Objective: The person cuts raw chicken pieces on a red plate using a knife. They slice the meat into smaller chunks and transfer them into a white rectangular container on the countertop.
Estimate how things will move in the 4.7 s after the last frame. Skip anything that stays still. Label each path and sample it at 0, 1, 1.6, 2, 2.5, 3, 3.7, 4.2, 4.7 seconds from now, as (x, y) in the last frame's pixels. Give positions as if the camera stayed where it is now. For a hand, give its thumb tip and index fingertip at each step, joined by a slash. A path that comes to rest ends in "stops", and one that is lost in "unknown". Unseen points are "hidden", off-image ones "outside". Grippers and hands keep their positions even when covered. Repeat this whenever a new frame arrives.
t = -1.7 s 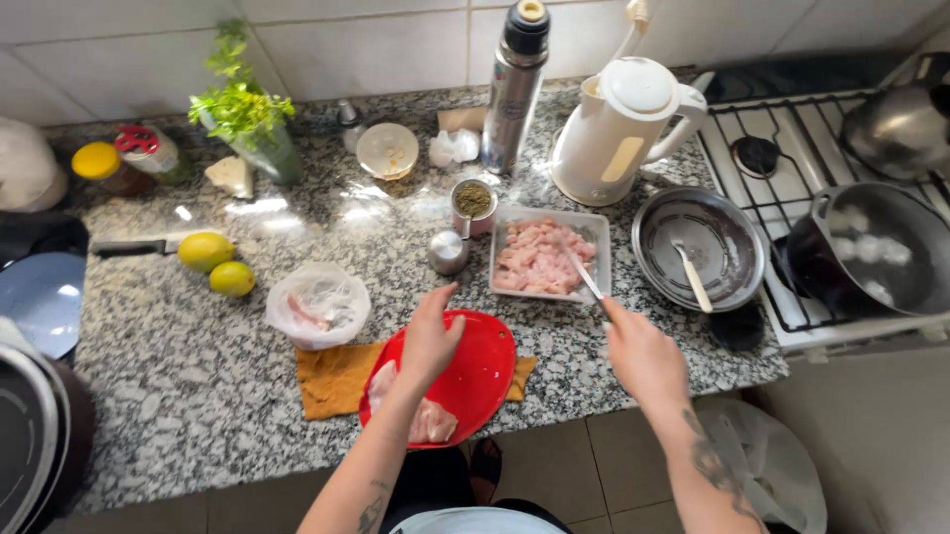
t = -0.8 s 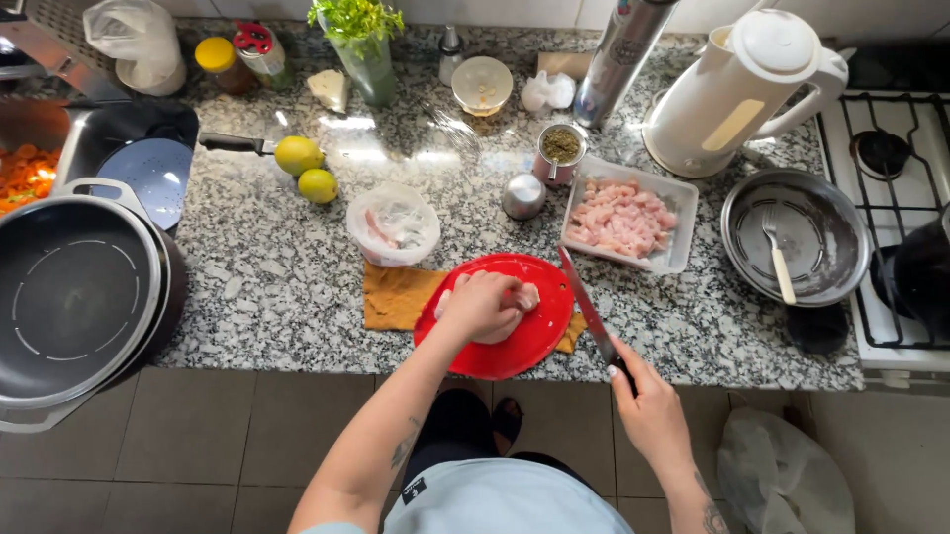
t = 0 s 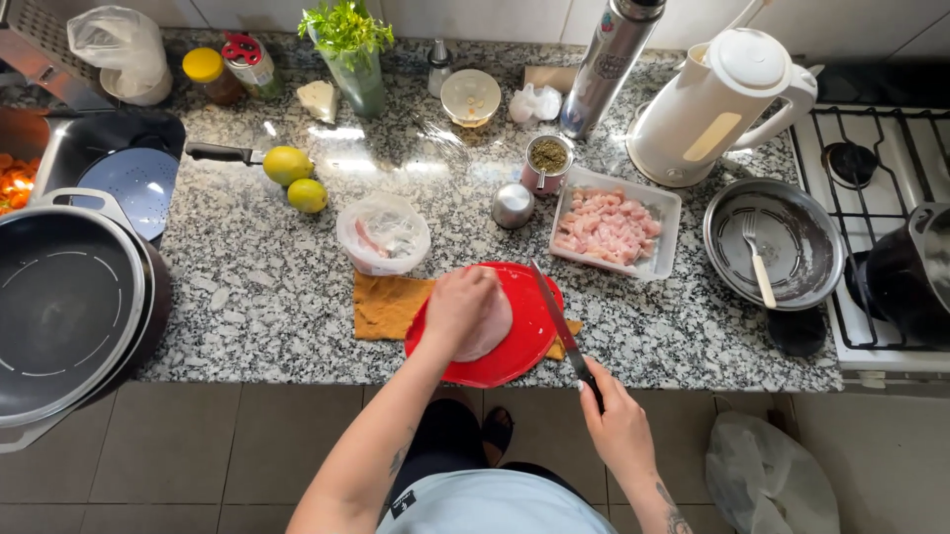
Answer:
black-handled kitchen knife: (566, 334) (503, 285) (515, 313) (543, 317) (514, 310) (512, 311) (531, 337) (579, 352) (547, 331)
large raw chicken fillet: (484, 319) (489, 314) (462, 335) (456, 318) stops
raw chicken strip: hidden hidden (508, 287) (512, 294) (504, 300) (506, 300) (524, 308) (508, 319) (513, 317)
left hand: (491, 295)/(490, 283) (503, 323)/(504, 299) (452, 321)/(453, 307) (509, 301)/(509, 296) (503, 311)/(506, 294) (504, 312)/(508, 300) (498, 335)/(516, 325) (515, 325)/(514, 307) (514, 335)/(499, 311)
right hand: (585, 389)/(585, 360) (512, 329)/(519, 300) (523, 361)/(537, 343) (551, 367)/(559, 353) (527, 362)/(537, 347) (521, 360)/(533, 338) (521, 390)/(538, 389) (566, 415)/(582, 405) (570, 389)/(578, 375)

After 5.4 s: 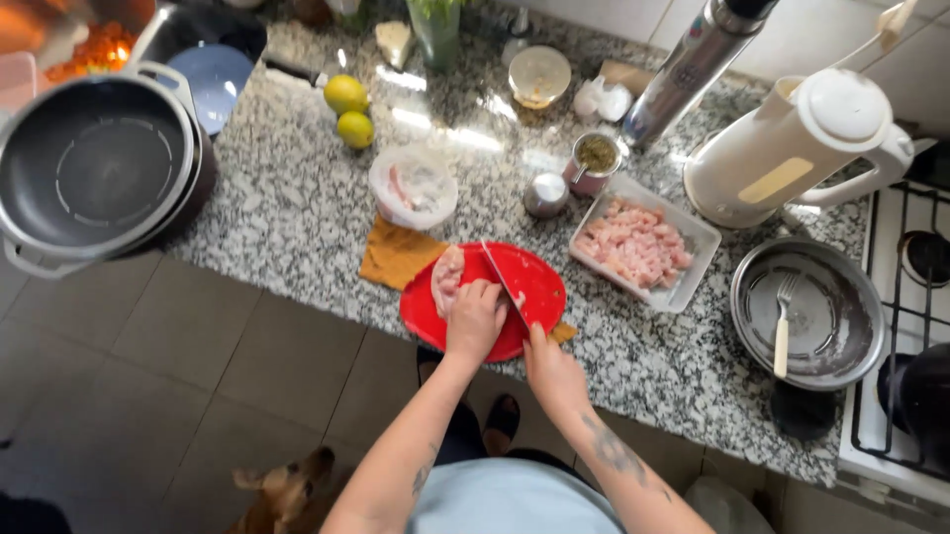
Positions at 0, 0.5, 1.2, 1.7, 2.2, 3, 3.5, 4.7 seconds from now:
black-handled kitchen knife: (514, 301) (521, 316) (510, 288) (524, 309) (516, 298) (503, 283) (517, 294) (655, 274)
left hand: (502, 309)/(499, 292) (503, 314)/(504, 298) (506, 314)/(508, 304) (508, 312)/(507, 298) (501, 296)/(500, 289) (498, 299)/(498, 294) (492, 303)/(488, 280) (615, 298)/(604, 233)
right hand: (524, 347)/(533, 331) (538, 369)/(544, 354) (522, 332)/(532, 322) (539, 365)/(549, 355) (532, 357)/(540, 328) (513, 327)/(524, 314) (537, 345)/(547, 328) (672, 346)/(670, 312)

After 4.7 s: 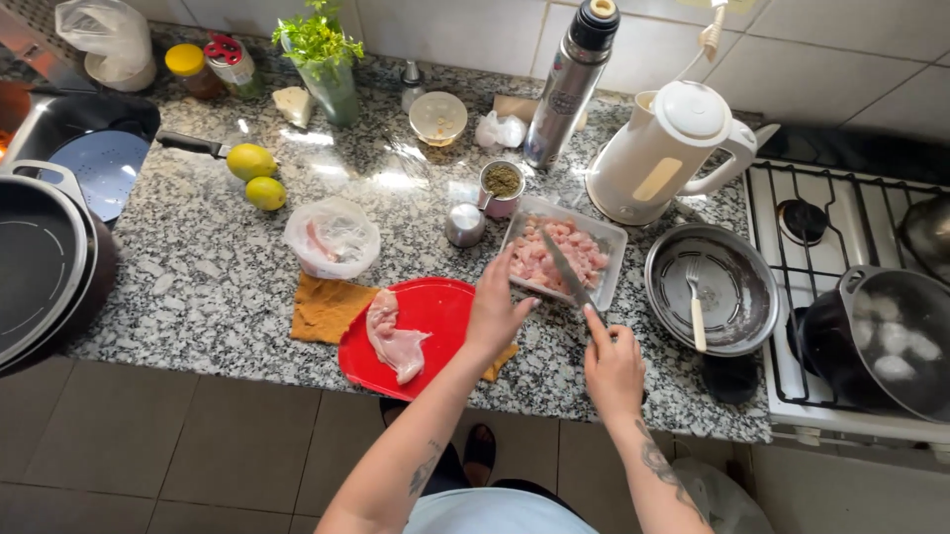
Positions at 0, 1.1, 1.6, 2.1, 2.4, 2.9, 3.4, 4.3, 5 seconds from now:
black-handled kitchen knife: (570, 277) (513, 340) (506, 341) (481, 349) (479, 348) (504, 352) (492, 371) (506, 334) (458, 318)
large raw chicken fillet: (393, 340) (426, 327) (422, 337) (419, 334) (420, 334) (426, 336) (424, 335) (425, 333) (415, 327)
left hand: (537, 307)/(513, 249) (447, 361)/(450, 351) (424, 352)/(424, 350) (439, 358)/(445, 346) (437, 350)/(437, 346) (426, 353)/(424, 351) (424, 352)/(425, 349) (440, 364)/(455, 358) (444, 347)/(453, 332)
right hand: (598, 341)/(591, 309) (539, 382)/(537, 358) (536, 380)/(532, 360) (522, 385)/(516, 364) (518, 385)/(511, 367) (538, 392)/(534, 372) (527, 412)/(520, 392) (541, 363)/(533, 345) (493, 353)/(497, 349)

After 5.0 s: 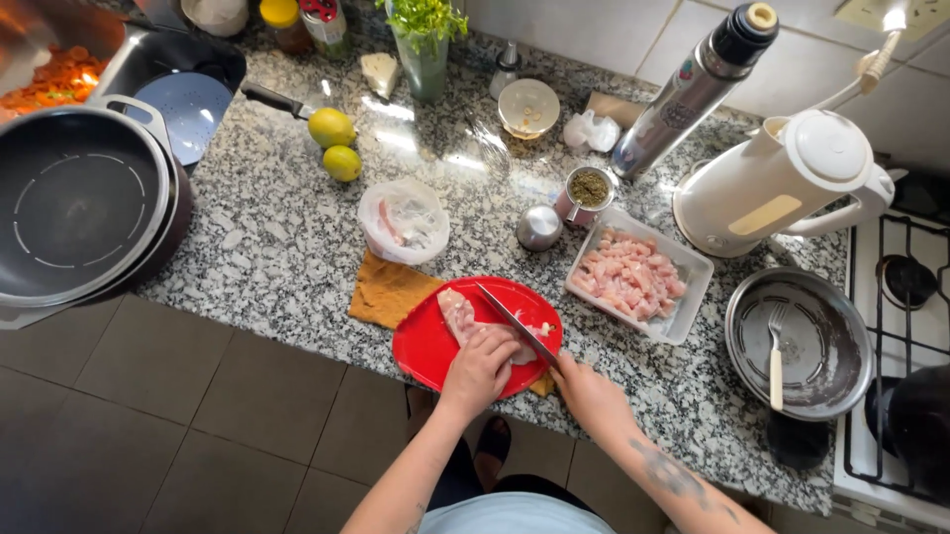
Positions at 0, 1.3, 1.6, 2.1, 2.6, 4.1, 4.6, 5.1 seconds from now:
black-handled kitchen knife: (524, 331) (573, 372) (564, 337) (554, 361) (518, 355) (535, 370) (521, 346) (516, 356)
large raw chicken fillet: (475, 329) (482, 347) (482, 351) (483, 334) (468, 327) (444, 334) (438, 328) (433, 329)
left hand: (508, 359)/(519, 346) (481, 282)/(482, 271) (472, 343)/(467, 337) (524, 375)/(524, 349) (503, 353)/(504, 345) (512, 347)/(508, 347) (504, 339)/(502, 336) (492, 346)/(488, 333)
right hand: (557, 375)/(561, 371) (597, 430)/(603, 413) (582, 386)/(589, 376) (572, 426)/(576, 408) (532, 415)/(544, 398) (556, 435)/(563, 418) (540, 406)/(547, 388) (535, 413)/(545, 396)

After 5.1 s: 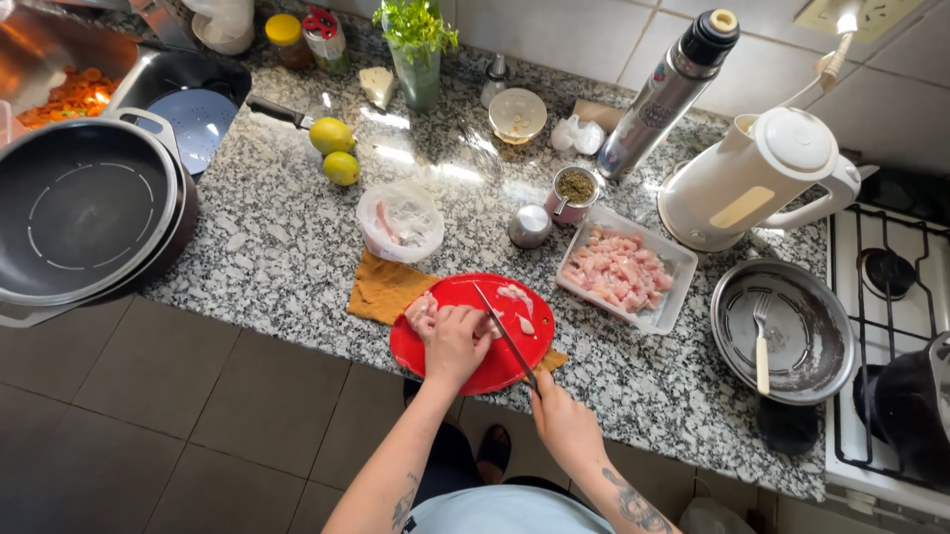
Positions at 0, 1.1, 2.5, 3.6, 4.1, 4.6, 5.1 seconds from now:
black-handled kitchen knife: (511, 343) (508, 303) (497, 342) (503, 333) (505, 325) (555, 358) (656, 318)
handful of diced chicken: (525, 325) (525, 325) (525, 325) (525, 325) (525, 325) (526, 330) (638, 286)
left hand: (487, 334)/(483, 321) (484, 336)/(483, 316) (476, 332)/(473, 326) (488, 326)/(484, 320) (491, 327)/(485, 320) (512, 344)/(513, 321) (608, 324)/(625, 275)
right hand: (530, 397)/(539, 381) (521, 350)/(530, 335) (519, 401)/(526, 370) (515, 389)/(526, 372) (522, 379)/(530, 374) (584, 405)/(573, 361) (661, 375)/(667, 343)

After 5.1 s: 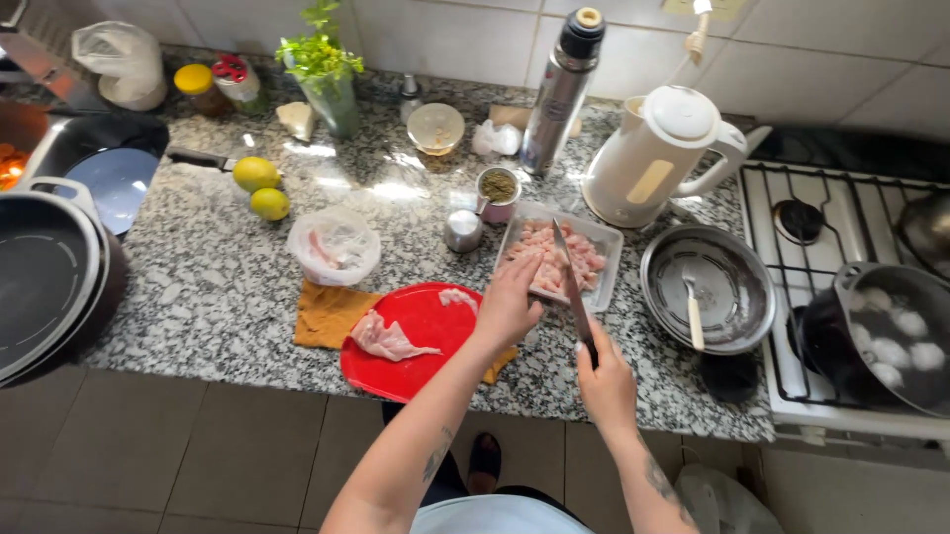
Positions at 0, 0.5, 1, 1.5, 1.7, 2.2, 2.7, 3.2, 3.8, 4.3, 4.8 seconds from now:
black-handled kitchen knife: (574, 292) (620, 357) (486, 348) (439, 336) (407, 305) (460, 312) (463, 346) (441, 328) (443, 338) (431, 343) (458, 337)
large raw chicken fillet: (386, 340) (394, 342) (412, 328) (399, 327) (393, 331) (361, 344) stops
small raw chicken slice: hidden hidden hidden hidden (439, 326) (443, 334) (448, 333) (437, 337) (424, 335) (417, 337) (424, 326)
left hand: (535, 306)/(541, 257) (396, 351)/(403, 349) (416, 339)/(420, 322) (418, 337)/(419, 326) (424, 344)/(421, 330) (421, 338)/(429, 318) (442, 341)/(439, 334) (437, 352)/(427, 333) (422, 340)/(418, 334) (417, 345)/(417, 341) (423, 334)/(422, 323)
right hand: (586, 344)/(589, 314) (637, 425)/(638, 382) (511, 396)/(512, 372) (472, 382)/(477, 364) (435, 347)/(443, 336) (476, 360)/(485, 342) (492, 404)/(499, 388) (472, 380)/(479, 366) (476, 394)/(476, 363) (459, 394)/(464, 375) (487, 384)/(498, 385)

